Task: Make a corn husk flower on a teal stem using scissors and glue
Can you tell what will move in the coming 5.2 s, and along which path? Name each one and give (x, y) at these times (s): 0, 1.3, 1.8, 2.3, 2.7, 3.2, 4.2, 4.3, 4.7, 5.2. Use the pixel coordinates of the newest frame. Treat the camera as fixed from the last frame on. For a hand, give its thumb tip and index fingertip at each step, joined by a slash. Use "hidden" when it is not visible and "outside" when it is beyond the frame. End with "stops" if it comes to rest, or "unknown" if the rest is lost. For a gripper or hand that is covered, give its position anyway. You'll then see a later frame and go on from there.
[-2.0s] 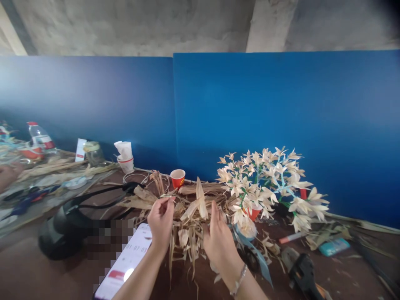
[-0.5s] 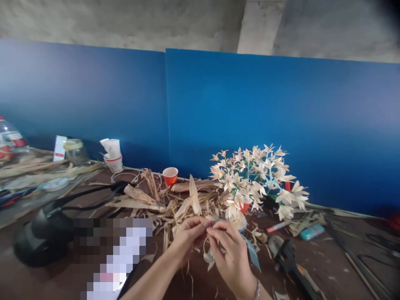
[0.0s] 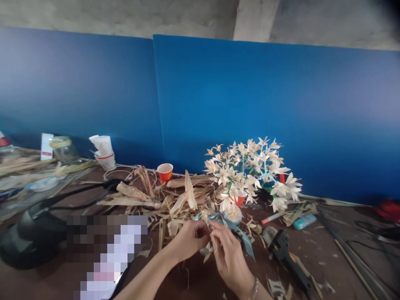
left hand: (211, 236)/(208, 241) (209, 232)/(211, 230) (209, 231)/(212, 231) (209, 230)/(211, 234) (206, 222)/(202, 233) (210, 233)/(217, 228) (205, 224)/(208, 229) (206, 226)/(209, 230) (210, 231)/(213, 236) (206, 227)/(209, 233)
right hand: (217, 239)/(209, 239) (213, 236)/(213, 238) (215, 229)/(215, 234) (219, 230)/(216, 231) (219, 231)/(215, 230) (221, 232)/(215, 232) (223, 231)/(217, 227) (221, 233)/(217, 221) (218, 235)/(213, 233) (219, 233)/(214, 229)

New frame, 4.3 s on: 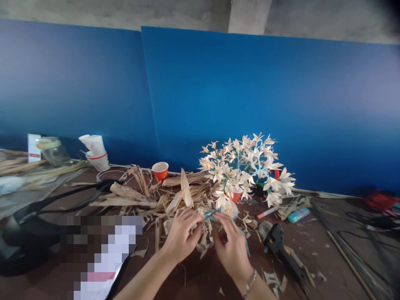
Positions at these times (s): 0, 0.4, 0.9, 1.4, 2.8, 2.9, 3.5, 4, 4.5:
left hand: (201, 223)/(205, 227) (206, 228)/(209, 233) (202, 224)/(205, 230) (200, 222)/(202, 229) (207, 219)/(209, 218) (210, 222)/(211, 217) (208, 228)/(211, 231) (207, 220)/(208, 227) (206, 216)/(205, 225)
right hand: (217, 229)/(213, 218) (214, 231)/(209, 230) (215, 230)/(210, 225) (218, 227)/(212, 227) (214, 227)/(212, 226) (213, 229)/(210, 226) (214, 230)/(209, 235) (214, 228)/(209, 233) (211, 229)/(207, 228)

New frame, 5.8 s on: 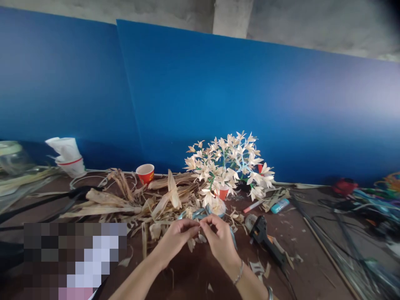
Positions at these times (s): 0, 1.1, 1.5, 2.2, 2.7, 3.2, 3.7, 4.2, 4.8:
thin rolled corn husk strip: (200, 223) (204, 222) (216, 227) (211, 230) (210, 229) (211, 228) (210, 231) (210, 230) (205, 226)
left hand: (202, 226)/(202, 232) (205, 229)/(210, 231) (211, 236)/(213, 237) (215, 232)/(214, 238) (208, 237)/(211, 240) (209, 236)/(211, 241) (212, 238)/(213, 243) (208, 237)/(210, 243) (205, 228)/(206, 233)
right hand: (203, 221)/(200, 227) (207, 221)/(212, 231) (220, 224)/(226, 236) (214, 228)/(215, 236) (212, 226)/(212, 232) (216, 223)/(220, 235) (214, 230)/(217, 240) (213, 226)/(220, 237) (267, 241)/(268, 232)

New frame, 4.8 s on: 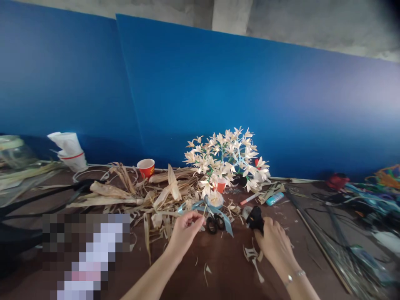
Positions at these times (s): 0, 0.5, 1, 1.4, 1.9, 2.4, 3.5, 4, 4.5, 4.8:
black hot glue gun: (257, 221) (223, 226) (221, 228) stops
right hand: (261, 229)/(263, 222) (219, 230)/(221, 228) (218, 229)/(218, 234) (218, 228)/(218, 231) (218, 231)/(220, 234) (218, 231)/(220, 233) stops

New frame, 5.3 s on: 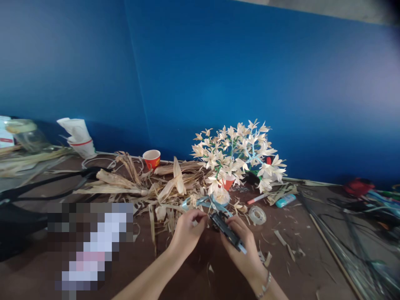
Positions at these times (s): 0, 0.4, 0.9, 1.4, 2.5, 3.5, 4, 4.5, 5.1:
black hot glue gun: (226, 231) (227, 230) (229, 231) (258, 229) (263, 232) stops
thin rolled corn husk strip: (208, 213) (209, 213) (208, 211) (202, 207) (200, 205) (207, 213) (208, 216) (209, 217) (210, 220)
left hand: (205, 217)/(208, 222) (205, 217)/(209, 222) (205, 215)/(207, 222) (202, 210)/(203, 214) (199, 207)/(201, 210) (208, 215)/(208, 222) (209, 218)/(210, 224) (208, 219)/(210, 224) (213, 221)/(211, 228)
right hand: (225, 233)/(224, 236) (225, 233)/(225, 237) (228, 235)/(226, 233) (268, 242)/(266, 229) (213, 225)/(207, 225) (213, 211)/(213, 211) (214, 212)/(213, 211) (215, 214)/(212, 210) (217, 207)/(213, 209)

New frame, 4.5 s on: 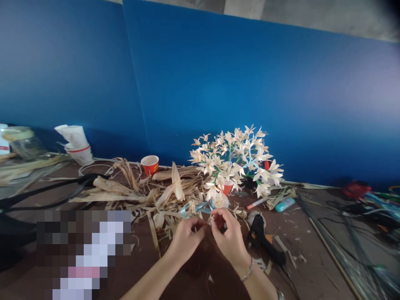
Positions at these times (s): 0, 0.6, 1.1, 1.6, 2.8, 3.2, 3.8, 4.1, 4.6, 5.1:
black hot glue gun: (262, 238) (262, 238) (262, 238) (262, 238) (262, 238) (262, 238) (259, 236) (258, 227) (225, 235) (224, 234)
thin rolled corn husk strip: (208, 223) (208, 227) (209, 225) (209, 224) (210, 224) (210, 224) (205, 217) stops
small corn husk petal: (211, 219) (212, 221) (212, 219) (211, 219) (212, 220) (212, 220) (206, 212) stops
left hand: (207, 226)/(209, 231) (212, 228)/(209, 235) (211, 225)/(212, 228) (211, 226)/(212, 230) (208, 228)/(212, 231) (208, 228)/(210, 228) (207, 219)/(205, 222) stops
right hand: (214, 220)/(211, 217) (216, 213)/(212, 215) (215, 212)/(214, 219) (214, 214)/(214, 220) (215, 213)/(218, 223) (215, 212)/(218, 223) (272, 249)/(269, 234) (257, 236)/(255, 227) (223, 237)/(223, 239) (222, 237)/(222, 238)

